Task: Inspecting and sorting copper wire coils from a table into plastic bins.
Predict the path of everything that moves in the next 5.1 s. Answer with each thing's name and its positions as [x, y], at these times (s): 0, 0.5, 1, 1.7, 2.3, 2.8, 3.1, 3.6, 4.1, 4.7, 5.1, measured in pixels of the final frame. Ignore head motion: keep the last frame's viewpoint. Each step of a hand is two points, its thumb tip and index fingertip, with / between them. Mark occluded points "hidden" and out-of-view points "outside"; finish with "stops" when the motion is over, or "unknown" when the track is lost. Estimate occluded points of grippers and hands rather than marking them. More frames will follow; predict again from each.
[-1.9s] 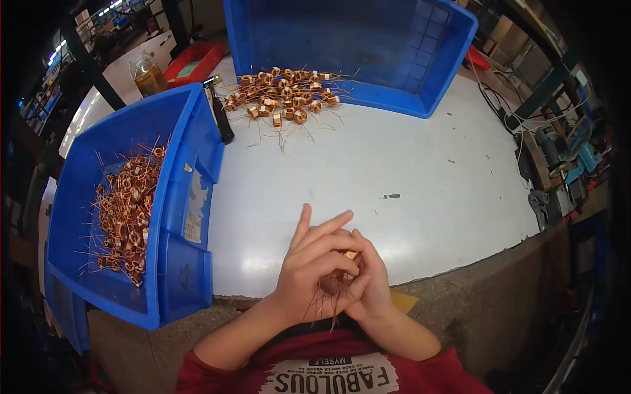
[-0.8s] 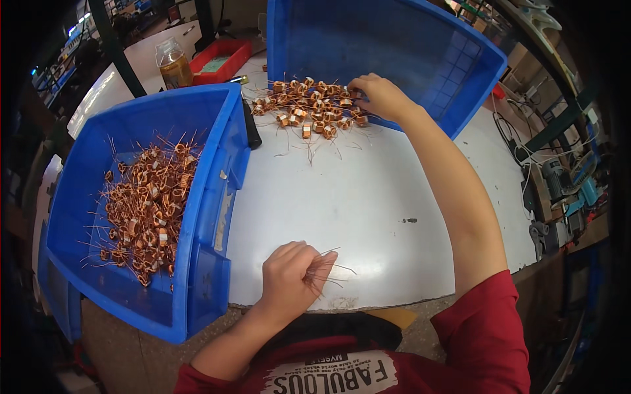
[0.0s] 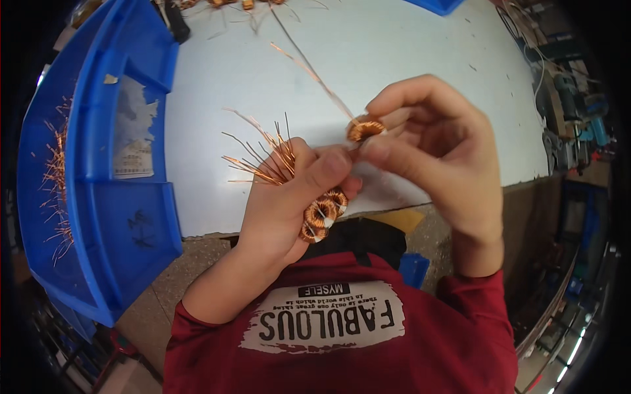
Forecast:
bunch of copper coils: [320, 212] [339, 233] [346, 226] [381, 272] [418, 284] [416, 285] [417, 286] [398, 291] outside hidden hidden
copper wire coil: [365, 129] [375, 170] [371, 178] [418, 224] [452, 243] [443, 245] [445, 259] [416, 255] outside hidden hidden
left hand: [331, 156]/[307, 180] [361, 178]/[358, 168] [356, 174]/[381, 157] [411, 225]/[418, 204] [444, 245]/[444, 229] [441, 255]/[437, 230] [439, 269]/[438, 248] [413, 262]/[413, 248] outside/[362, 389] unknown
right hand: [369, 154]/[369, 113] [377, 197]/[390, 162] [367, 229]/[381, 122] [414, 256]/[478, 152] [444, 276]/[485, 163] [445, 229]/[433, 198] [452, 231]/[439, 237] [536, 181]/[534, 178] [536, 239]/[530, 238] [540, 268]/[528, 279] [549, 273]/[533, 281]

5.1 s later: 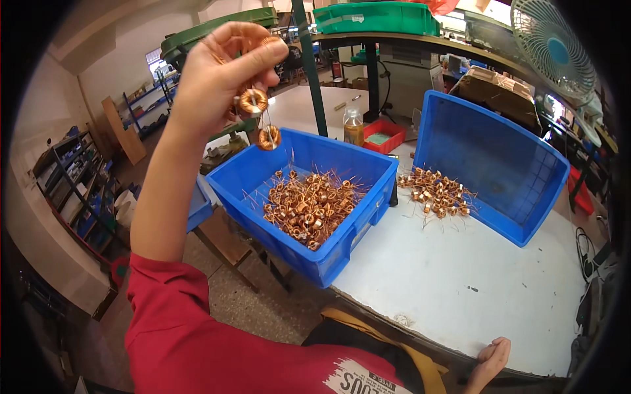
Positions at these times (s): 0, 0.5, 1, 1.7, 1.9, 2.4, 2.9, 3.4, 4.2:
copper wire coil: hidden hidden hidden [420, 191] [414, 225] [437, 258] [438, 266] [442, 272] [440, 278]
left hand: [280, 48]/[272, 42] [344, 182]/[342, 171] [426, 294]/[430, 287] [389, 260]/[391, 256] [402, 240]/[402, 237] [433, 262]/[437, 254] [433, 265]/[439, 262] [438, 274]/[441, 268] [438, 278]/[442, 275]
right hand: [506, 342]/[493, 347] [509, 336]/[500, 341] [466, 242]/[465, 245] [418, 202]/[424, 194] [416, 224]/[422, 217] [444, 269]/[450, 259] [434, 278]/[448, 255] [438, 277]/[456, 259] [439, 286]/[461, 269]

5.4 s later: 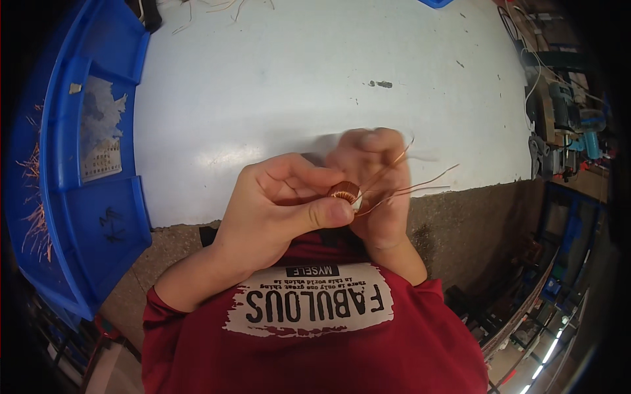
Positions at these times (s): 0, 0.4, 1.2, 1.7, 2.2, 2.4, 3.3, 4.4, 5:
copper wire coil: [345, 197] [370, 200] [231, 190] hidden hidden hidden [332, 176] [326, 186] [290, 205]
copper wire coil: hidden hidden hidden hidden [381, 131] [387, 166] [370, 184] [377, 190] [346, 213]
left hand: [344, 216]/[339, 183] [369, 220]/[359, 202] [281, 205]/[272, 190] [162, 140]/[195, 161] [272, 120]/[301, 133] [353, 132]/[368, 123] [368, 182]/[369, 112] [364, 193]/[363, 167] [342, 225]/[349, 194]
right hand: [352, 225]/[351, 127] [376, 168]/[354, 185] outside outside [397, 130]/[405, 100] [406, 163]/[438, 133] [365, 215]/[388, 117] [379, 221]/[445, 128] [332, 272]/[374, 123]

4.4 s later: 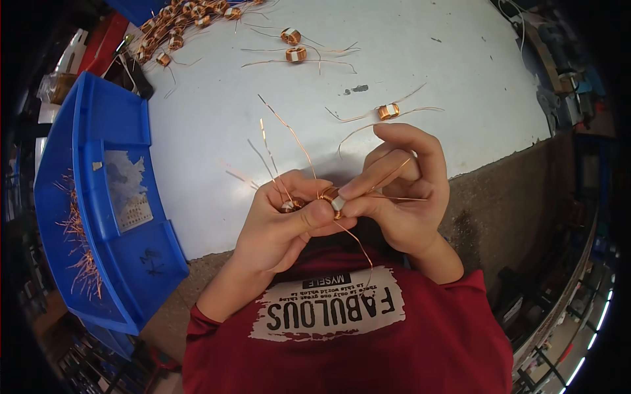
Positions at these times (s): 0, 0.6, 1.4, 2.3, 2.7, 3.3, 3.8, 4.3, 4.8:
copper wire coil: [291, 206] [269, 225] [291, 233] [304, 224] [269, 188] [263, 196] [294, 207] [293, 206] [286, 210]
copper wire coil: [333, 202] [312, 226] [338, 234] [319, 228] hidden hidden hidden [306, 206] [298, 211]
copper wire coil: [388, 111] [388, 111] [388, 111] [388, 111] [388, 154] [330, 189] [337, 222] [348, 207] [344, 211]
left hand: [323, 207]/[325, 184] [308, 237]/[317, 210] [339, 247]/[329, 232] [359, 251]/[347, 246] [309, 202]/[309, 196] [300, 196]/[308, 161] [324, 223]/[344, 186] [329, 206]/[342, 183] [322, 222]/[338, 185]
right hand: [346, 230]/[378, 131] [312, 279]/[319, 145] [333, 207]/[308, 202] [404, 101]/[387, 75] [369, 172]/[394, 115] [349, 214]/[355, 147] [343, 258]/[358, 112] [347, 235]/[375, 109] [321, 273]/[327, 124]

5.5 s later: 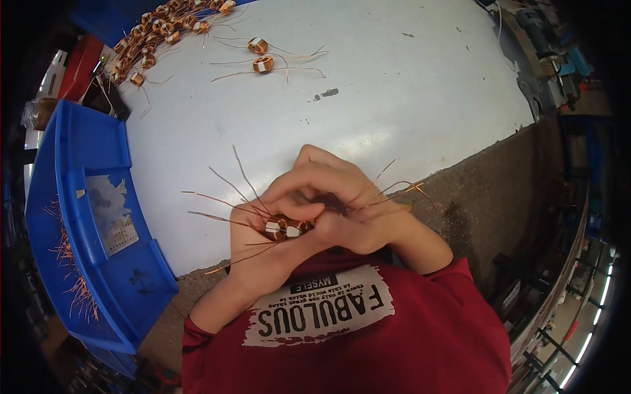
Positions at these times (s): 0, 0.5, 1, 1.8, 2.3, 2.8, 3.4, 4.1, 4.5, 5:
copper wire coil: [275, 229] [282, 233] [283, 240] hidden hidden hidden hidden hidden hidden hidden
copper wire coil: [323, 217] [331, 228] [304, 234] [243, 245] [264, 244] [266, 249] [298, 255] [289, 257] [299, 253] [278, 255]
copper wire coil: [263, 65] [263, 65] [263, 65] outside [305, 177] [303, 197] [326, 213] [321, 198] [325, 199] [312, 193]
left hand: [331, 231]/[321, 211] [333, 244]/[317, 222] [338, 271]/[337, 255] [200, 165]/[231, 214] [270, 193]/[286, 156] [273, 207]/[292, 169] [319, 220]/[326, 189] [306, 217]/[309, 189] [313, 210]/[312, 185] [291, 211]/[294, 191]
right hand: [301, 227]/[276, 193] [378, 159]/[368, 176] [341, 49]/[337, 48] outside [309, 209]/[297, 161] [310, 239]/[295, 165] [341, 250]/[361, 117] [322, 204]/[348, 150] [347, 197]/[352, 187] [322, 202]/[332, 204]

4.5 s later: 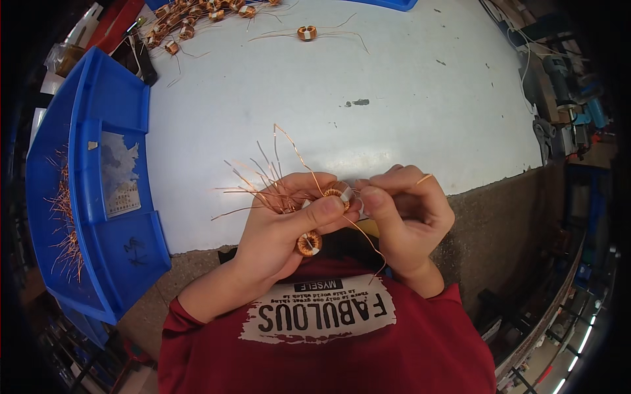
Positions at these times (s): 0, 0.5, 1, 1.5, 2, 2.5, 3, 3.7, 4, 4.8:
copper wire coil: [310, 243] [288, 242] [282, 253] [278, 261] [299, 258] [268, 281] [232, 308] hidden hidden hidden
copper wire coil: [337, 198] [314, 193] [310, 210] [311, 225] [332, 216] [355, 244] [265, 265] hidden hidden hidden
left hand: [332, 201]/[333, 177] [309, 199]/[313, 180] [312, 214]/[316, 200] [310, 230]/[313, 206] [335, 227]/[328, 211] [356, 259]/[348, 239] [271, 289]/[284, 241] [286, 231]/[277, 229] [264, 210]/[260, 213] [183, 190]/[187, 188]
right hand: [369, 192]/[377, 182] [341, 194]/[353, 197] [331, 207]/[346, 190] [296, 275]/[323, 136] [329, 223]/[339, 156] [366, 206]/[351, 212] [504, 128]/[486, 130] unknown

